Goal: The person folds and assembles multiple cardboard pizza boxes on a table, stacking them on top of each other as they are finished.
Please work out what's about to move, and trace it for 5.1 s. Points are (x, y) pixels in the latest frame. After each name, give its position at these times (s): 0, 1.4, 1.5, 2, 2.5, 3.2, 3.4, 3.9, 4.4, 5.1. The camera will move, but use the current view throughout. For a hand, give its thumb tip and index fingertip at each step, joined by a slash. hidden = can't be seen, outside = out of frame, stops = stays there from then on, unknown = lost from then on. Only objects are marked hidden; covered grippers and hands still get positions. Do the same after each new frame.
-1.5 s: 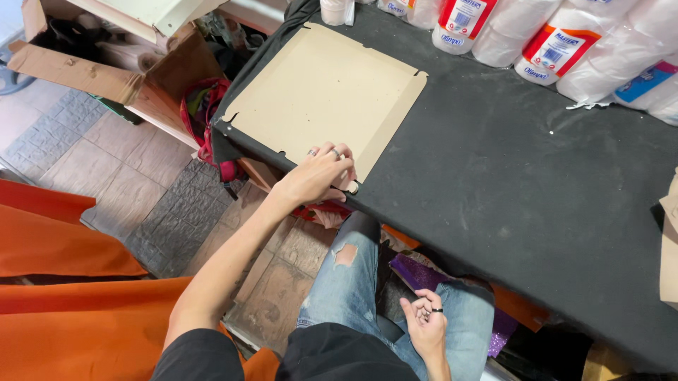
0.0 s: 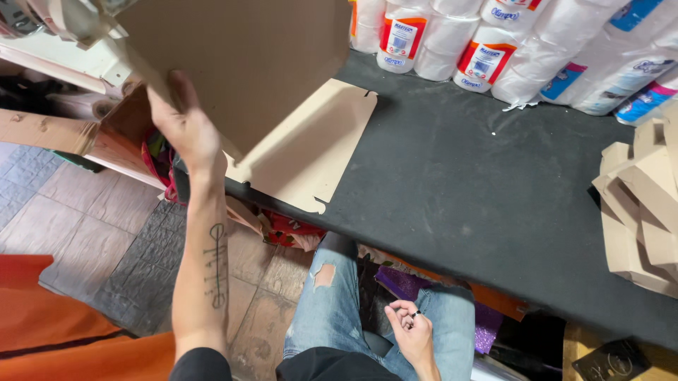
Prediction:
brown cardboard pizza box: (238, 58) (423, 158) (422, 157) (432, 163) (451, 170) (470, 166) (470, 166) (476, 174) (483, 183) (482, 176)
left hand: (189, 72)/(205, 69) (414, 218)/(419, 212) (413, 218)/(418, 212) (347, 194)/(373, 188) (407, 222)/(403, 213) (470, 239)/(459, 241) (470, 238)/(460, 239) (383, 170)/(392, 171) (441, 232)/(432, 220) (467, 243)/(469, 242)
right hand: (388, 311)/(390, 311) (464, 248)/(465, 248) (460, 245)/(460, 244) (486, 245)/(487, 240) (476, 250)/(487, 232) (484, 258)/(489, 260) (478, 252)/(480, 254) (534, 267)/(535, 264) (478, 274)/(489, 259) (484, 265)/(485, 260)

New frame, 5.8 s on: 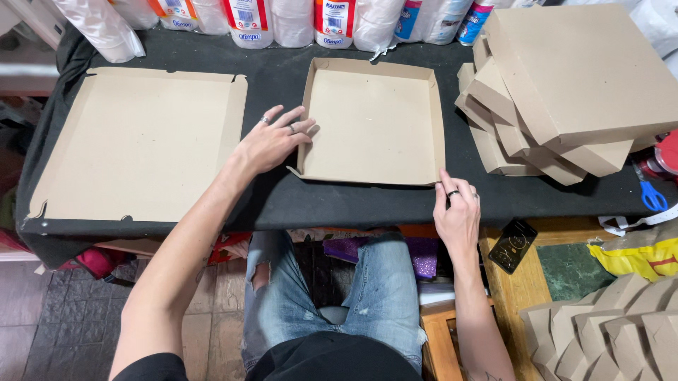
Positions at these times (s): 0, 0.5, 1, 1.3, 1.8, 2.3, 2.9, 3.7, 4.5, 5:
brown cardboard pizza box: (373, 124) (350, 123) (341, 116) (352, 126) (487, 132) (661, 33) (626, 45) (594, 63) stops
left hand: (286, 145)/(305, 140) (355, 191)/(343, 187) (356, 189)/(352, 184) (391, 214)/(390, 209) (354, 213)/(343, 193) (407, 127)/(393, 68) (481, 79)/(489, 44) (237, 225)/(223, 209) (215, 228)/(208, 214) (206, 217)/(208, 200)
right hand: (437, 186)/(433, 175) (378, 210)/(381, 207) (375, 197)/(376, 194) (406, 220)/(411, 208) (426, 233)/(433, 192) (614, 187)/(648, 162) outside (322, 235)/(324, 237) (283, 245)/(278, 220) (282, 244)/(277, 219)

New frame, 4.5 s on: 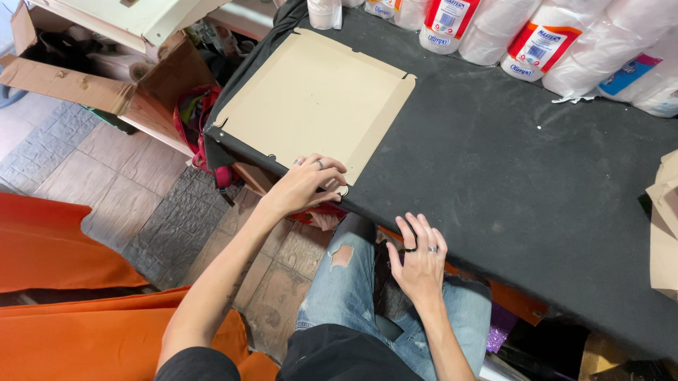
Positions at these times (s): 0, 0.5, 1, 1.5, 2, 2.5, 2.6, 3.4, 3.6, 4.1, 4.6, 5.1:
brown cardboard pizza box: (315, 109) (316, 106) (319, 65) (418, 96) (471, 170) (476, 160) (476, 159) (487, 165) (490, 167) (514, 168) (515, 168) (520, 165)
left hand: (341, 198)/(340, 184) (340, 185)/(350, 173) (284, 91)/(309, 73) (353, 138)/(342, 139) (430, 230)/(393, 222) (462, 222)/(463, 221) (464, 219)/(464, 218) (372, 180)/(405, 181) (405, 194)/(417, 198) (483, 240)/(472, 234) (494, 243)/(480, 243) (491, 238)/(494, 239)
right hand: (388, 243)/(398, 218) (388, 242)/(398, 218) (389, 243)/(399, 218) (423, 256)/(459, 242) (507, 281)/(514, 272) (521, 269)/(529, 267) (523, 263)/(528, 263) (550, 261)/(549, 254) (543, 260)/(567, 238) (480, 265)/(493, 262) (497, 270)/(505, 274) (494, 252)/(500, 254)

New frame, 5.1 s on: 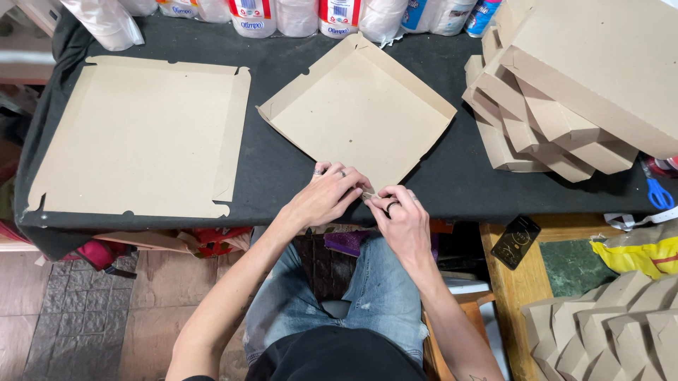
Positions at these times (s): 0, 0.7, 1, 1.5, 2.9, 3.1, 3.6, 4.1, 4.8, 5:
brown cardboard pizza box: (358, 119) (373, 124) (360, 127) (349, 121) (350, 122) (350, 120) (355, 116) (442, 84) outside outside
left hand: (361, 192)/(365, 190) (283, 147)/(296, 146) (325, 188)/(317, 177) (372, 191)/(367, 196) (350, 185)/(336, 180) (355, 183)/(342, 181) (371, 196)/(370, 190) (361, 192)/(353, 168) outside outside
right hand: (370, 202)/(375, 201) (435, 198)/(435, 194) (429, 184)/(424, 177) (391, 197)/(394, 194) (377, 208)/(380, 204) (387, 203)/(394, 201) (386, 200)/(392, 190) (417, 197)/(414, 187) outside outside

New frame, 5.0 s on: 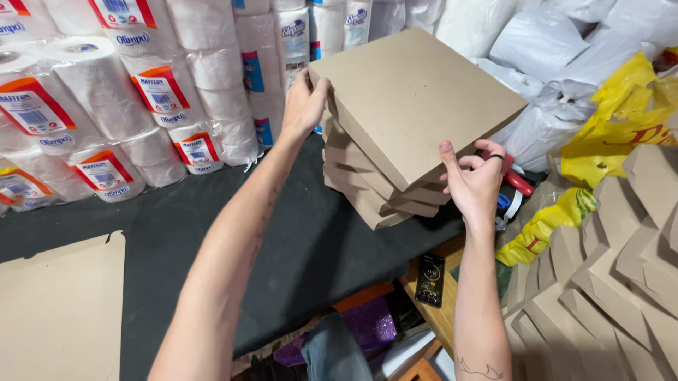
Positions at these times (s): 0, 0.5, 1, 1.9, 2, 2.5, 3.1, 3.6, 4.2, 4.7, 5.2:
brown cardboard pizza box: (415, 101) (408, 113) (281, 194) stops
brown cardboard pizza box: (51, 317) (51, 317) (51, 317) outside outside outside (164, 290) (157, 294) (158, 282) (154, 280) (194, 272)
left hand: (331, 79)/(316, 68) (332, 97)/(315, 104) (224, 333)/(215, 324) outside outside outside (117, 364)/(94, 361) (212, 351)/(210, 345) (218, 324)/(209, 332) (170, 337)/(178, 328) (156, 357)/(157, 348)
right hand: (446, 141)/(477, 144) (426, 151)/(457, 153) (310, 317)/(314, 319) outside outside outside outside (266, 346)/(263, 339) (246, 325)/(246, 323) (236, 327)/(240, 324) (281, 267)/(281, 262)

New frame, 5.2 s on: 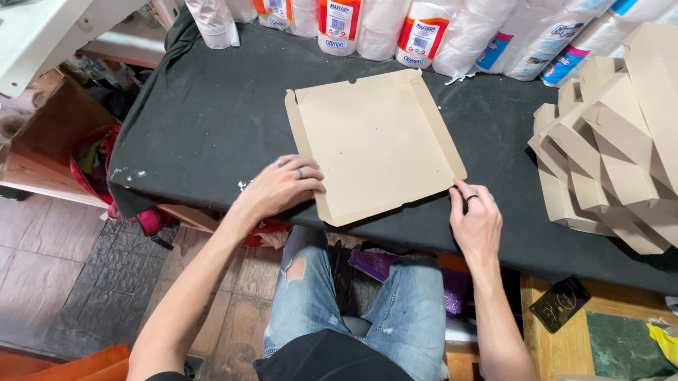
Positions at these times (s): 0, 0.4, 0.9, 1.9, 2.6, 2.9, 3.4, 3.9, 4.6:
brown cardboard pizza box: (373, 146) (393, 139) (395, 138) (401, 141) (424, 149) (423, 145) (423, 142) (435, 156) (422, 148)
left hand: (317, 193)/(320, 187) (382, 208)/(372, 202) (394, 212)/(385, 212) (315, 155)/(330, 152) (412, 215)/(400, 207) (419, 210)/(413, 209) (401, 187)/(402, 183) (363, 172)/(371, 168) (392, 203)/(380, 189)
right hand: (450, 189)/(452, 184) (398, 228)/(402, 224) (410, 226)/(415, 227) (451, 219)/(453, 221) (418, 233)/(423, 231) (438, 228)/(444, 228) (439, 226)/(444, 224) (508, 214)/(509, 213) (410, 228)/(415, 230)

